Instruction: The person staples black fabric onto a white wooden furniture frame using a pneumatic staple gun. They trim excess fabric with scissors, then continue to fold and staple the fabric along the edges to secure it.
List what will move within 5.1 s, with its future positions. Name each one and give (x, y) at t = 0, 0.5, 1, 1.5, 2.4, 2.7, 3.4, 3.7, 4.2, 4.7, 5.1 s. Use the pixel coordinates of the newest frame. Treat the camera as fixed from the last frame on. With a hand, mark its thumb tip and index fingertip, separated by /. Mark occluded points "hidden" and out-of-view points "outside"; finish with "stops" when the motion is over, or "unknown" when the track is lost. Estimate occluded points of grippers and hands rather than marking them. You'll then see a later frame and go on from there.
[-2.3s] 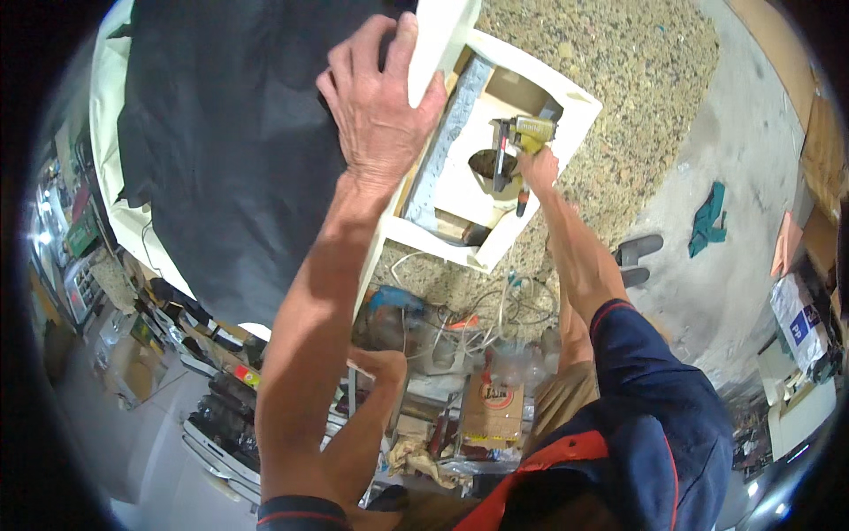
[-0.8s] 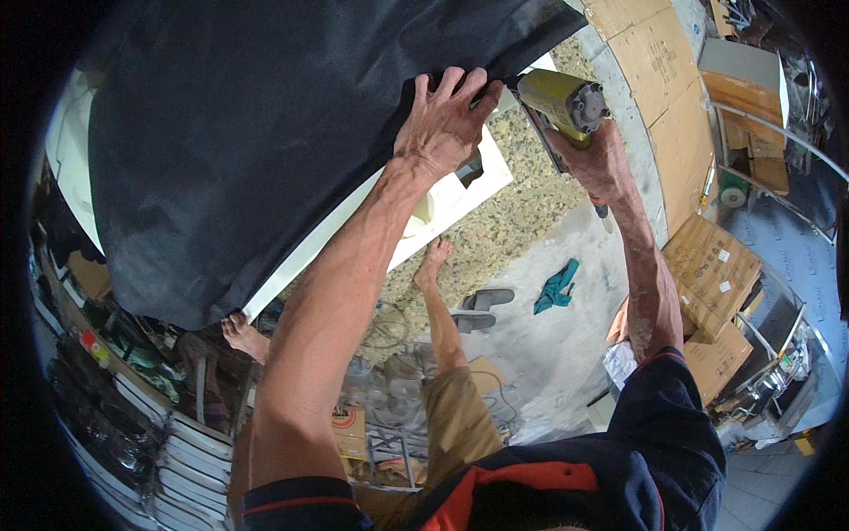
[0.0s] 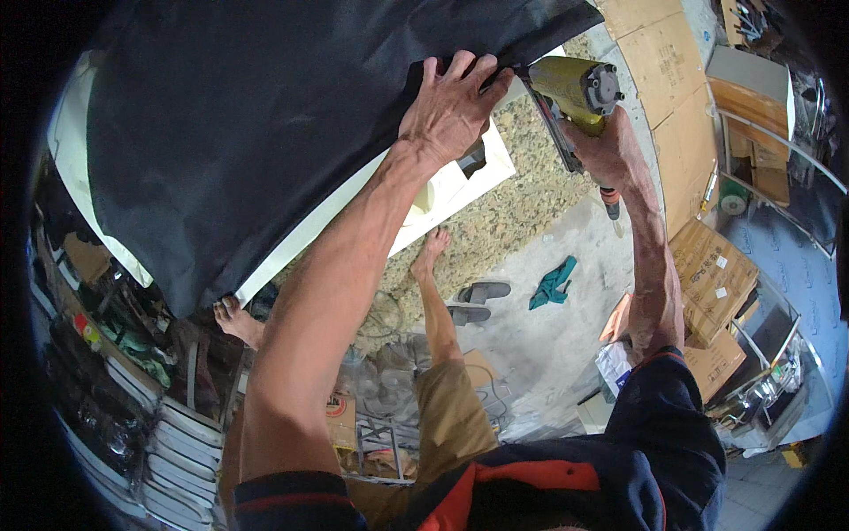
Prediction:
yellow-green pneumatic staple gun: (572, 90) (565, 89) (567, 96) (551, 111) (498, 139) (486, 139) (445, 175) (440, 173) (395, 220) (380, 213) (361, 246)
black fabric sheet: (265, 113) (237, 131) (242, 131) (242, 133) (236, 149) (245, 155) (269, 147) (274, 145) (275, 152) (284, 147) (277, 159)
translucent air hose: (617, 228) (610, 233) hidden hidden (546, 278) (539, 279) (506, 302) (491, 312) (445, 348) (431, 360) (420, 370)
left hand: (484, 106)/(508, 73) (455, 142)/(469, 94) (429, 137)/(442, 108) (436, 140)/(443, 106) (419, 152)/(421, 123) (416, 155)/(415, 127) (376, 191)/(373, 163) (372, 192)/(368, 160) (327, 231)/(324, 199) (327, 231)/(323, 199) (291, 261)/(283, 234)
right hand: (561, 123)/(565, 108) (552, 118)/(558, 99) (549, 126)/(551, 103) (533, 143)/(541, 141) (481, 177)/(493, 173) (468, 174)/(478, 171) (425, 215)/(437, 207) (417, 207)/(433, 195) (375, 256)/(393, 251) (362, 244)/(385, 241) (343, 281)/(366, 283)

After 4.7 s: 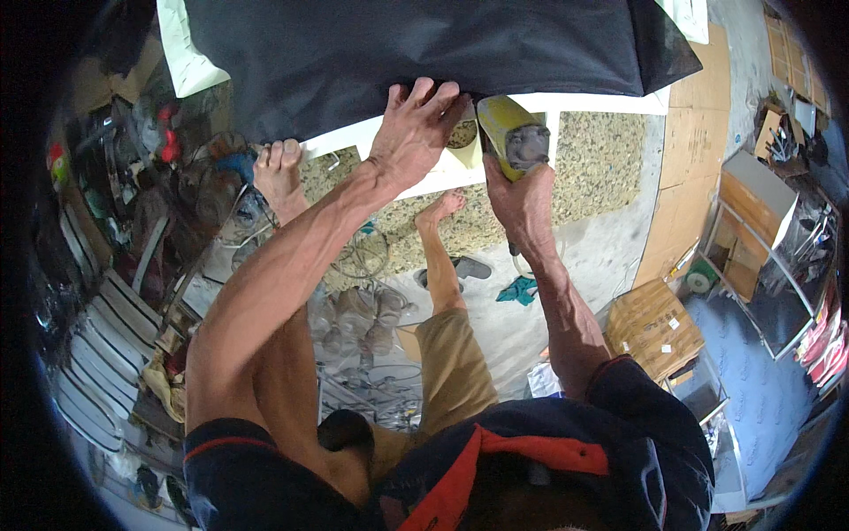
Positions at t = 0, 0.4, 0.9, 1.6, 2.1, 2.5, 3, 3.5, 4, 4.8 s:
yellow-green pneumatic staple gun: (512, 135) (484, 154) (451, 143) (413, 154) (404, 156) (368, 157) (367, 162) (360, 156) (392, 162) (634, 344)
black fabric sheet: (431, 40) (433, 43) (427, 45) (444, 43) (438, 41) (431, 39) (431, 30) (433, 26) outside outside
translucent air hose: (500, 282) (488, 289) hidden hidden hidden (415, 295) hidden hidden hidden hidden
left hand: (441, 129)/(461, 99) (386, 140)/(400, 109) (389, 139)/(399, 110) (337, 156)/(348, 125) (327, 156)/(322, 134) (323, 162)/(319, 138) (323, 154)/(316, 139) (323, 155)/(314, 136) (283, 175)/(274, 157) (351, 293)/(350, 292)
right hand: (486, 153)/(496, 162) (452, 177)/(462, 190) (422, 170)/(439, 179) (382, 186)/(400, 194) (379, 195)/(395, 193) (346, 197)/(363, 190) (352, 191)/(368, 193) (352, 187)/(364, 182) (380, 194)/(392, 177) (620, 345)/(620, 350)

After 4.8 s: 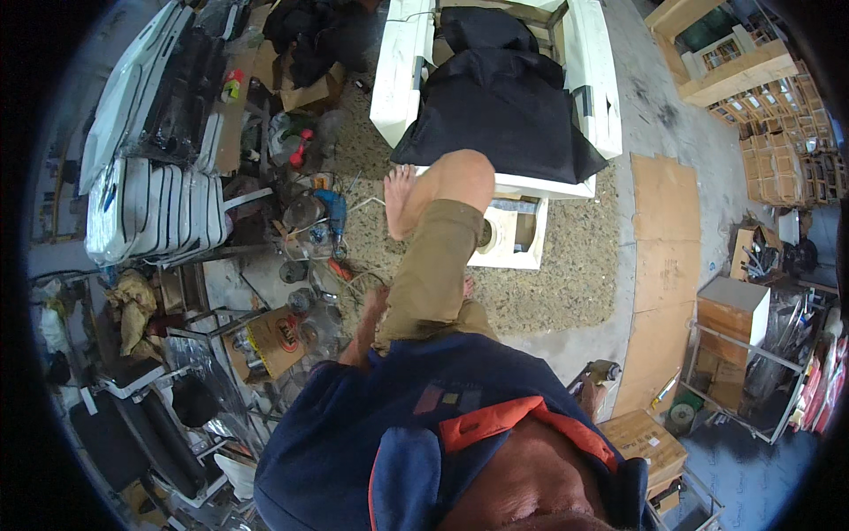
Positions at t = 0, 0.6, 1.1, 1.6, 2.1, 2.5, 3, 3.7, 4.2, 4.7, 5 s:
yellow-green pneumatic staple gun: (597, 374) (745, 395) hidden (809, 209) (589, 200) (694, 247) (768, 293) (791, 203) (755, 80) outside outside
translucent air hose: hidden (622, 346) (543, 289) (350, 460) (436, 521) (476, 450) (646, 345) (744, 165) (732, 62) outside outside
left hand: (385, 292)/(383, 297) (467, 236)/(463, 231) (456, 283)/(452, 281) (207, 375)/(218, 365) (196, 470)/(203, 465) (142, 488)/(149, 486) unknown
right hand: (584, 375)/(585, 382) (730, 373)/(724, 378) (803, 278)/(797, 280) (803, 185)/(795, 184) (580, 202)/(588, 200) (695, 242)/(693, 244) (773, 292)/(769, 290) (797, 203)/(794, 201) (761, 78)/(758, 77) outside outside

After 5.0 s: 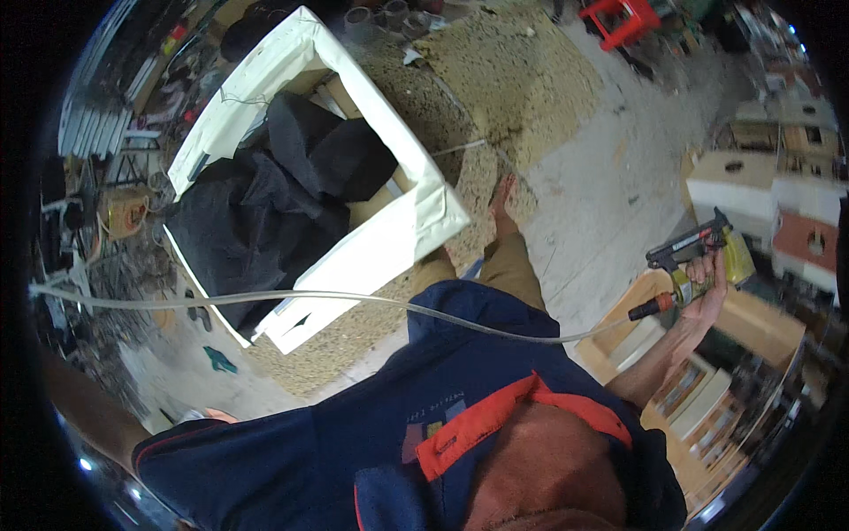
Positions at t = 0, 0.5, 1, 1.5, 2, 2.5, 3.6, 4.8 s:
yellow-green pneumatic staple gun: (703, 252) (672, 65) outside outside outside outside hidden hidden
black fabric sheet: (269, 206) (269, 206) (269, 206) (269, 206) (269, 206) (269, 206) (269, 206) (255, 222)
translucent air hose: (332, 295) outside outside outside outside (257, 12) outside hidden
right hand: (721, 251)/(714, 241) (683, 55)/(679, 59) outside outside outside outside (286, 31)/(286, 42) (249, 130)/(258, 141)

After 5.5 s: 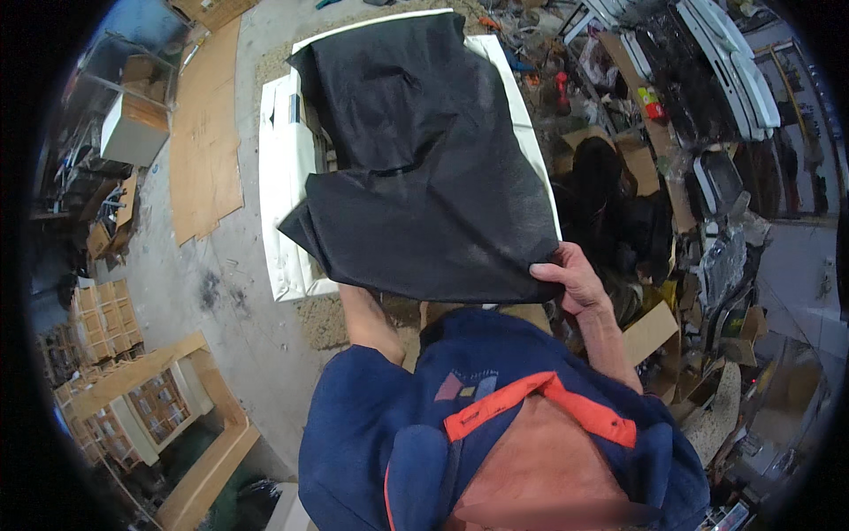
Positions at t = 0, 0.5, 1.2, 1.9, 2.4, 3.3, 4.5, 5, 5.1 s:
black fabric sheet: (424, 166) (404, 212) (405, 257) (408, 180) (401, 125) (408, 133) (426, 142) (420, 174) (421, 172)
dark metal scissors: hidden hidden hidden hidden hidden hidden outside (643, 115) (618, 147)
left hand: (324, 226)/(339, 212) (299, 378)/(299, 369) (372, 406)/(363, 408) (372, 278)/(341, 284) (517, 208)/(486, 199) (540, 219)/(503, 216) (472, 244)/(454, 264) (409, 288)/(414, 274) (414, 285)/(419, 271)
right hand: (531, 267)/(523, 250) (534, 297)/(539, 299) (534, 289)/(543, 291) (563, 270)/(567, 271) (660, 6)/(658, 5) outside outside (636, 88)/(632, 92) (612, 137)/(611, 140)

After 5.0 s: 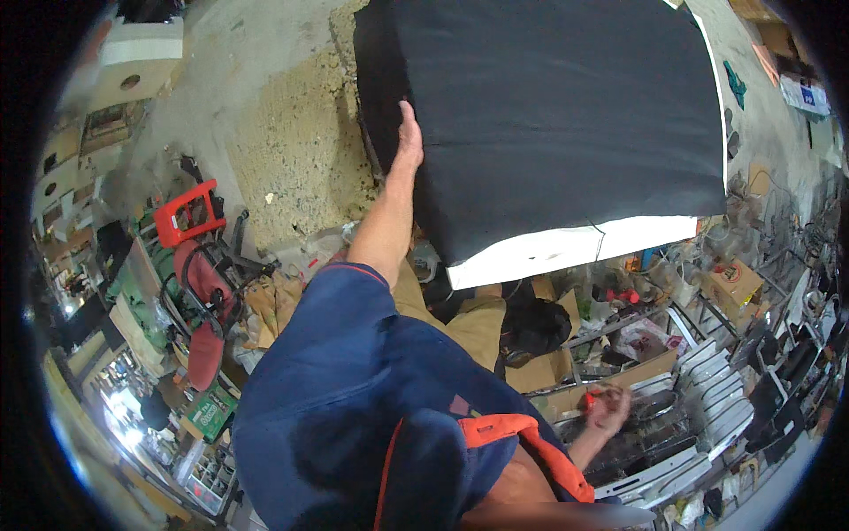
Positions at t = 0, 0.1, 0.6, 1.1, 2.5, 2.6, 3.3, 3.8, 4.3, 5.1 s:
black fabric sheet: (544, 119) (544, 119) (544, 171) (544, 193) (516, 189) (517, 186) (511, 179) (510, 151) (507, 161) (505, 144)
dark metal scissors: (600, 396) (569, 365) (473, 303) (475, 314) (468, 292) (468, 290) (466, 280) (464, 268) (461, 256) (456, 242)
left hand: (399, 98)/(417, 107) (403, 104)/(421, 113) (413, 127)/(436, 128) (416, 126)/(431, 127) (392, 246)/(399, 242) (391, 248)/(399, 244) (387, 259)/(391, 255) (388, 265)/(389, 260) (385, 266)/(387, 262) (375, 265)/(380, 260)
right hand: (629, 393)/(625, 386) (581, 360)/(576, 357) (466, 320)/(470, 322) (466, 323)/(471, 326) (460, 300)/(464, 301) (460, 301)/(467, 303) (458, 293)/(467, 299) (459, 282)/(464, 286) (454, 266)/(462, 273) (450, 253)/(460, 263)

